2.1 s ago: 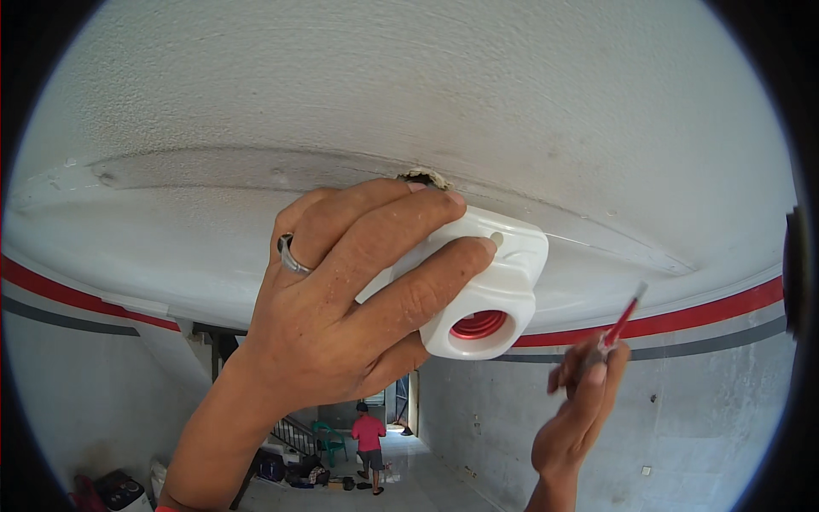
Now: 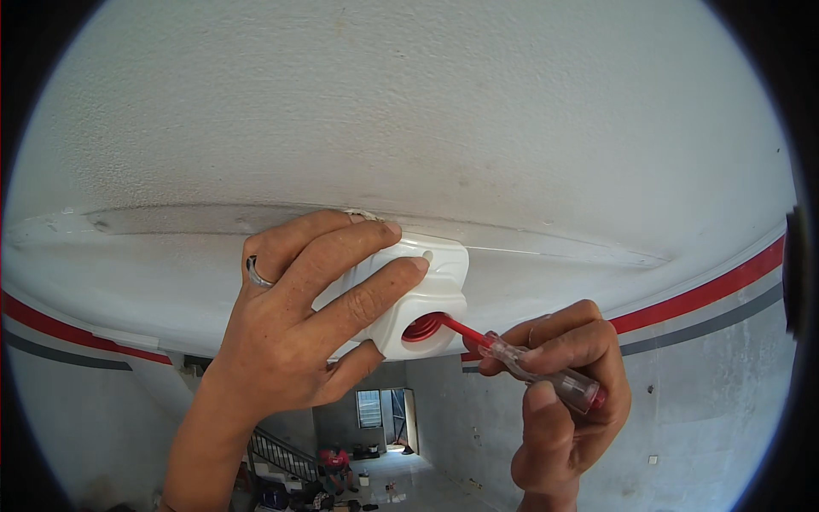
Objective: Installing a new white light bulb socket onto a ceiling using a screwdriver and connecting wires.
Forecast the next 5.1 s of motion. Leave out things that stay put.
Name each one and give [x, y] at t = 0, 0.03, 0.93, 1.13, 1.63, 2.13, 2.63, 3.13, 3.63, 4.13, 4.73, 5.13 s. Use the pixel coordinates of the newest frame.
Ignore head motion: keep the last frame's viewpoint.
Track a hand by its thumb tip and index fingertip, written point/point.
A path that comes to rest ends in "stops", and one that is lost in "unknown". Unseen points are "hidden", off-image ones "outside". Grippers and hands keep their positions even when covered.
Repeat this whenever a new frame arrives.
white light bulb socket: [407, 294] [407, 294] [402, 306] [394, 306] [367, 276] [380, 259] [378, 265] [386, 262] [383, 240] [355, 240] [348, 243] [338, 239]
red tester screwdriver with clear handle: [509, 355] [509, 355] [522, 376] [473, 359] [447, 340] [454, 334] [462, 358] [481, 346] [474, 332] [432, 325] [420, 326] [406, 340]
left hand: [373, 347]/[403, 275] [371, 347]/[402, 275] [362, 333]/[402, 289] [365, 322]/[385, 296] [345, 297]/[355, 266] [364, 287]/[365, 255] [382, 305]/[355, 266] [408, 287]/[345, 276] [373, 256]/[335, 263] [373, 252]/[306, 260] [377, 257]/[301, 267] [358, 251]/[291, 263]
right hand: [534, 380]/[531, 355] [533, 380]/[529, 354] [537, 350]/[537, 330] [407, 356]/[466, 283] [367, 340]/[438, 254] [371, 324]/[445, 243] [386, 339]/[463, 245] [403, 331]/[468, 198] [397, 304]/[469, 164] [364, 306]/[418, 165] [361, 308]/[394, 179] [345, 331]/[417, 162]

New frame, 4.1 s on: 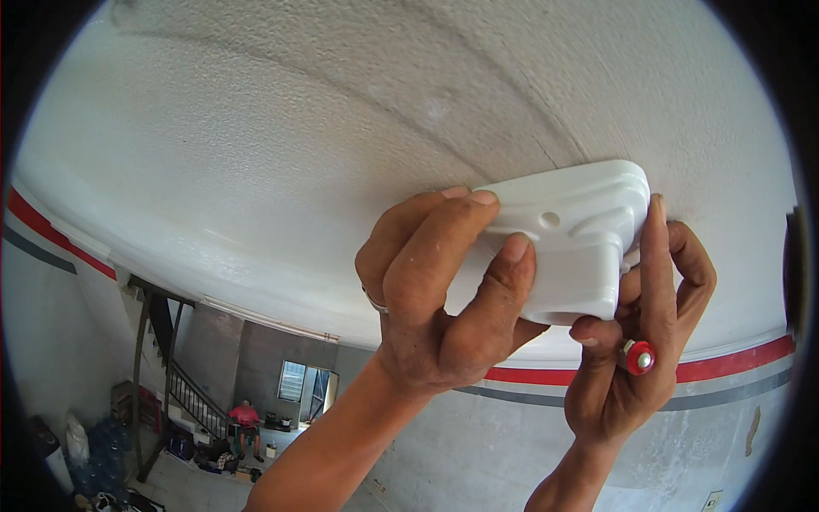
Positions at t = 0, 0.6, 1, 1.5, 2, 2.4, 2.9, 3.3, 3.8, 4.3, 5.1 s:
white light bulb socket: [563, 243] [553, 243] [561, 236] [556, 237] [582, 225] [595, 225] [561, 218] [577, 209] [607, 203] [635, 227] [638, 227]
red tester screwdriver with clear handle: [632, 355] [623, 354] [635, 367] [615, 369] [638, 366] [639, 365] [619, 356] [632, 360] [655, 362] [660, 378] [582, 467]
left hand: [541, 258]/[534, 245] [540, 264]/[518, 250] [532, 251]/[522, 240] [577, 288]/[512, 181] [579, 283]/[523, 183] [584, 290]/[532, 188] [575, 314]/[517, 178] [605, 306]/[530, 162] [595, 290]/[562, 173] [603, 302]/[565, 178] [566, 303]/[702, 169]
right hand: [558, 320]/[638, 206] [550, 320]/[619, 205] [583, 349]/[656, 210] [571, 322]/[632, 236] [596, 312]/[655, 223] [596, 324]/[672, 218] [563, 317]/[647, 213] [567, 320]/[663, 206] [622, 323]/[700, 212] [642, 342]/[718, 230] [570, 432]/[597, 395]

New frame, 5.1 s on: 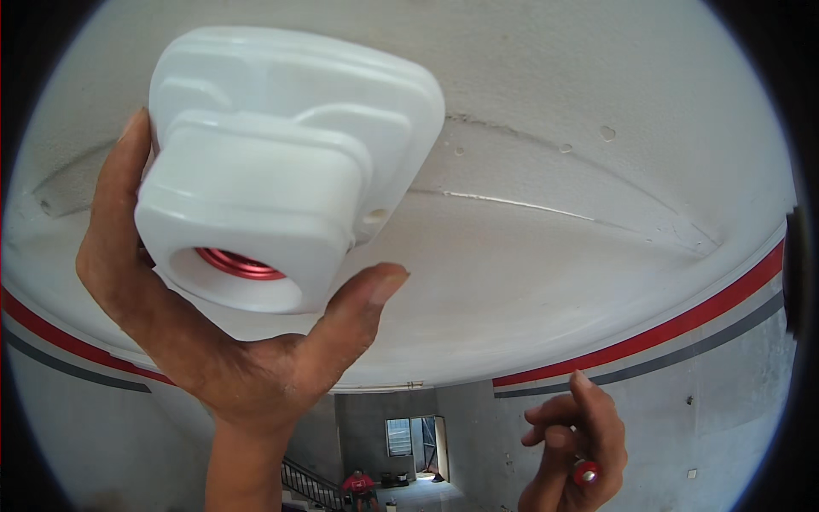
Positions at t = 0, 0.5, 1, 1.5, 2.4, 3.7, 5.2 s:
white light bulb socket: [275, 160] [328, 186] [359, 183] [326, 190] [331, 190] [328, 184] [282, 163]
red tester screwdriver with clear handle: [584, 471] [474, 344] [494, 329] [467, 346] [450, 322] [492, 318] [539, 479]
left hand: [370, 269]/[148, 131] [273, 272]/[242, 120] [317, 261]/[286, 108] [294, 286]/[228, 127] [300, 295]/[288, 142] [294, 279]/[266, 150] [284, 352]/[154, 138]
right hand: [559, 423]/[584, 364] [398, 274]/[450, 136] [436, 233]/[454, 102] [421, 273]/[440, 132] [400, 265]/[391, 79] [418, 260]/[439, 105] [505, 459]/[554, 414]

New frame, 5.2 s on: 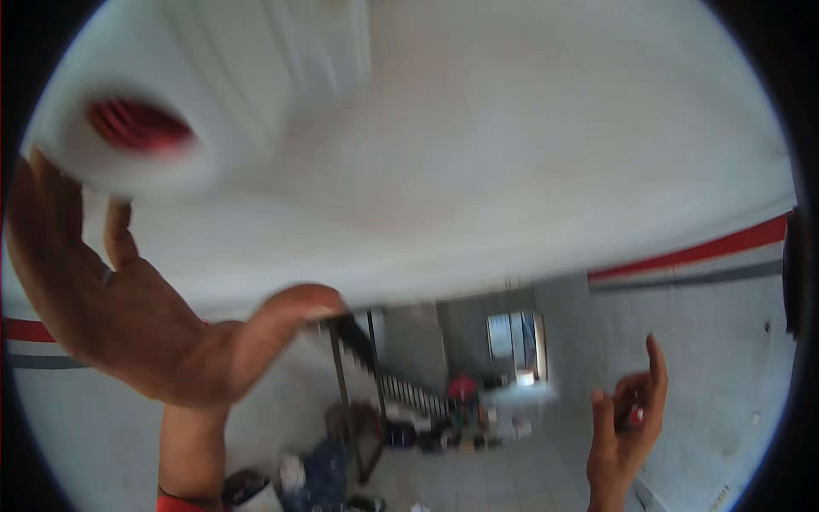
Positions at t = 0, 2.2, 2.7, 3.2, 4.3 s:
white light bulb socket: [198, 77] hidden [319, 79] [332, 100] [354, 93]
red tester screwdriver with clear handle: [632, 417] [566, 436] [586, 353] [524, 298] [605, 308]
right hand: [601, 387]/[657, 334] [568, 432]/[562, 429] [544, 392]/[581, 334] [530, 366]/[566, 277] [564, 364]/[627, 253]

